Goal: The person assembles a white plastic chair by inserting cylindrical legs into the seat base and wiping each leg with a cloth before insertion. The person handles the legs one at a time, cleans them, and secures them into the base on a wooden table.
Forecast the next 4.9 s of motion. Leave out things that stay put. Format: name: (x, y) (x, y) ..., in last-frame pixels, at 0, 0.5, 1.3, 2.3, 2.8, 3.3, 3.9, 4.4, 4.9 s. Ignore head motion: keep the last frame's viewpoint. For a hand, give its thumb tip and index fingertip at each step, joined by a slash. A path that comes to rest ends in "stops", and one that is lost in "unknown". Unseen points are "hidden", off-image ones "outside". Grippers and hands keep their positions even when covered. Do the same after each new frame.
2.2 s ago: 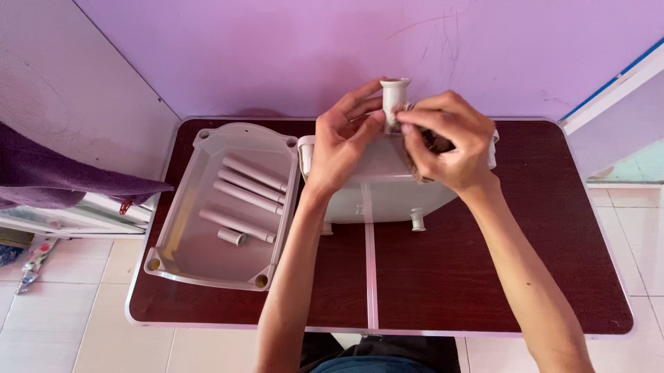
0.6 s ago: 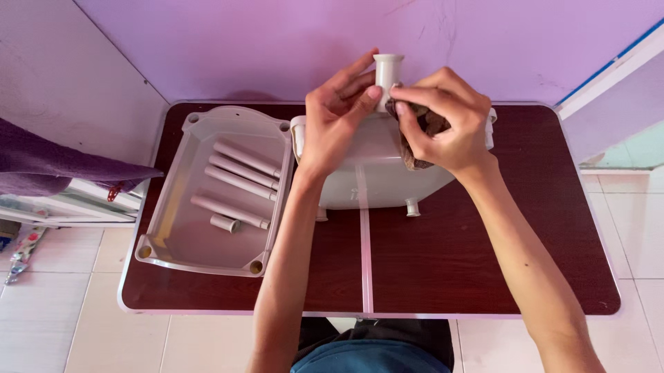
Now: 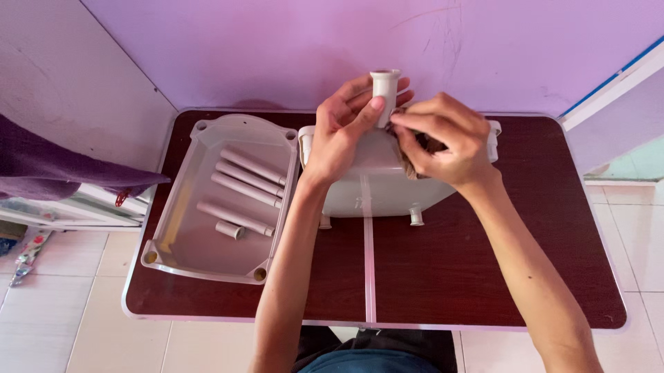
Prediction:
short white flared plastic leg: (384, 97) (390, 101) (395, 105) (396, 101) (408, 110) (398, 99) (401, 102) (400, 99) (390, 97)
brown patterned cloth: (417, 145) (421, 148) (423, 146) (421, 149) (429, 138) (429, 147) (429, 139) (427, 140) (421, 145)
left hand: (379, 99)/(387, 70) (383, 105)/(395, 83) (384, 104)/(389, 72) (387, 110)/(390, 70) (397, 120)/(399, 83) (393, 111)/(386, 66) (394, 110)/(391, 72) (392, 112)/(387, 63) (384, 98)/(382, 62)
right hand: (395, 127)/(397, 122) (401, 124)/(401, 118) (404, 109)/(404, 104) (406, 121)/(406, 116) (426, 92)/(431, 88) (411, 115)/(411, 111) (422, 94)/(422, 89) (415, 106)/(415, 101) (406, 119)/(406, 114)

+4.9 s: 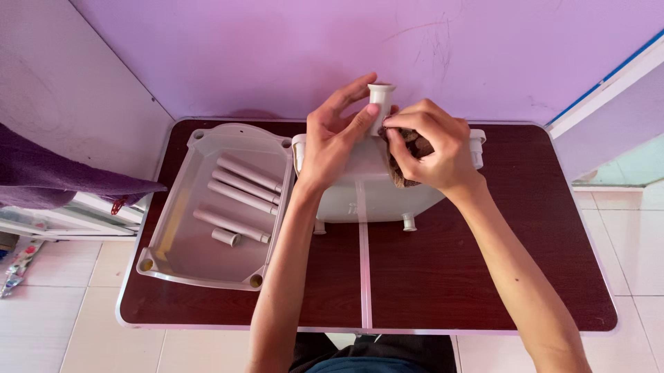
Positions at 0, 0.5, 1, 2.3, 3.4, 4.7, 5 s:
left hand: (373, 109)/(371, 76) (382, 116)/(376, 79) (384, 117)/(382, 85) (377, 115)/(380, 86) (381, 117)/(382, 85) (372, 114)/(382, 81) (382, 128)/(383, 91)
right hand: (394, 128)/(394, 123) (396, 125)/(396, 118) (397, 120)/(397, 114) (391, 125)/(393, 120) (400, 119)/(400, 112) (386, 128)/(387, 123) (400, 107)/(406, 101)

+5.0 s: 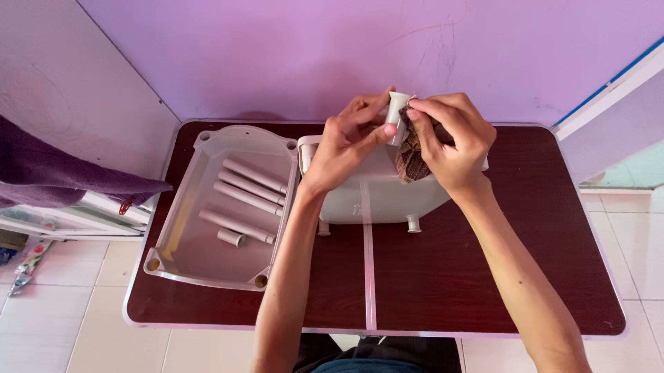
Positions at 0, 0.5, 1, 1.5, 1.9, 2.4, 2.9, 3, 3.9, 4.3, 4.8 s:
short white flared plastic leg: (395, 117) (397, 114) (396, 106) (392, 108) (394, 112) (401, 119) (396, 121) (390, 110) (399, 111) (397, 111) (386, 107)
left hand: (392, 127)/(394, 90) (390, 121)/(390, 92) (390, 116)/(391, 88) (384, 113)/(392, 89) (386, 120)/(395, 95) (398, 132)/(407, 107) (388, 123)/(398, 109) (385, 116)/(393, 102) (389, 120)/(392, 100) (391, 124)/(394, 96) (386, 124)/(394, 91)
right hand: (411, 106)/(417, 100) (414, 111)/(414, 108) (407, 118)/(409, 114) (402, 124)/(403, 120) (413, 120)/(414, 116) (418, 118)/(421, 113) (413, 111)/(416, 107) (407, 126)/(407, 121) (415, 109)/(418, 103) (415, 120)/(419, 116) (405, 121)/(409, 106)

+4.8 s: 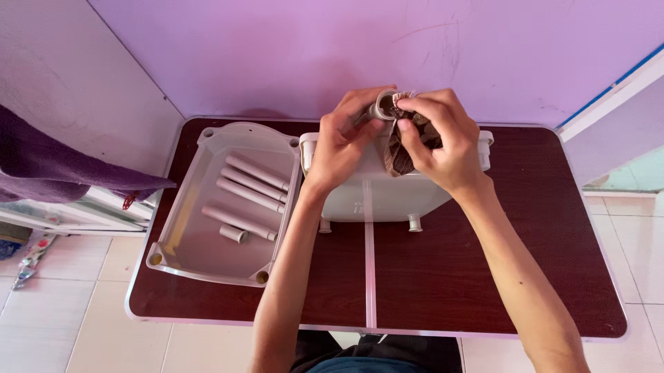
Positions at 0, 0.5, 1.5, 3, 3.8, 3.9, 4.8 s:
short white flared plastic leg: (383, 107) (391, 104) (371, 105) (384, 119) (384, 121) (385, 118) (387, 114)
brown patterned cloth: (409, 141) (418, 136) (410, 143) (417, 142) (420, 132) (415, 140) (417, 132)
left hand: (383, 123)/(391, 91) (384, 120)/(397, 87) (363, 103)/(370, 88) (378, 110)/(398, 116) (374, 108)/(382, 117) (373, 106)/(383, 113) (384, 123)/(375, 94)
right hand: (402, 120)/(406, 105) (418, 106)/(412, 98) (403, 119)/(405, 109) (417, 108)/(413, 101) (425, 97)/(421, 89) (420, 108)/(414, 104) (425, 97)/(420, 89)

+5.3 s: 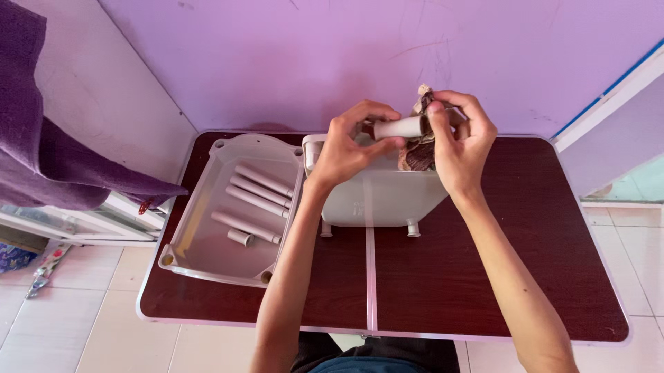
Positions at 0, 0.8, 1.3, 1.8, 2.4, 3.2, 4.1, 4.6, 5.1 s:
short white flared plastic leg: (398, 128) (379, 170) (361, 191) (367, 205) (365, 218) (365, 233) (357, 230) (358, 227) (359, 224)
brown patterned cloth: (423, 138) (407, 186) (390, 218) (390, 228) (386, 250) (392, 245) stops
left hand: (404, 143)/(398, 114) (376, 179)/(382, 153) (359, 204)/(359, 180) (366, 217)/(370, 195) (360, 223)/(370, 208) (356, 233)/(372, 224) (366, 238)/(364, 216) (368, 236)/(363, 215) (363, 235)/(358, 213)
right hand: (433, 104)/(432, 96) (407, 159)/(409, 155) (386, 192)/(388, 188) (384, 195)/(385, 191) (377, 224)/(380, 217) (378, 222)/(383, 217) (366, 234)/(371, 226) (377, 231)/(377, 224) (383, 225)/(386, 218)

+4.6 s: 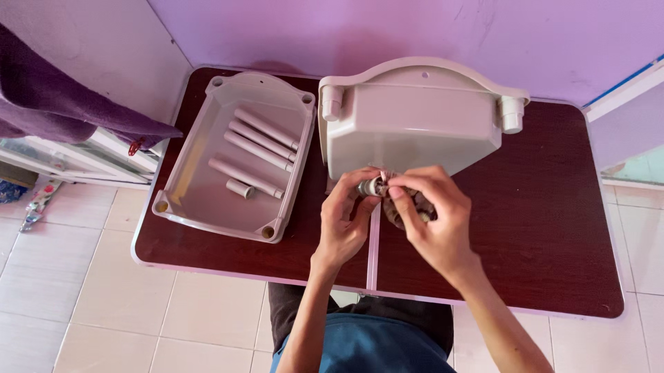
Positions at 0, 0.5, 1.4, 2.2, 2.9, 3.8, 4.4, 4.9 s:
short white flared plastic leg: (370, 186) (371, 183) (368, 187) (374, 185) (379, 193) (355, 178) (343, 182) (368, 194)
brown patterned cloth: (405, 205) (404, 207) (396, 206) (401, 211) (416, 207) (385, 209) (384, 214) (405, 205)
left hand: (379, 197)/(377, 173) (374, 195)/(372, 171) (373, 195)/(370, 174) (379, 195)/(377, 172) (377, 201)/(381, 180) (349, 187)/(340, 149) (340, 183)/(342, 160) (381, 208)/(374, 181)
right hand: (392, 191)/(393, 184) (399, 185)/(403, 178) (385, 182)/(388, 177) (391, 188)/(394, 183) (404, 180)/(400, 174) (374, 197)/(374, 189) (375, 198)/(378, 183) (389, 199)/(386, 189)

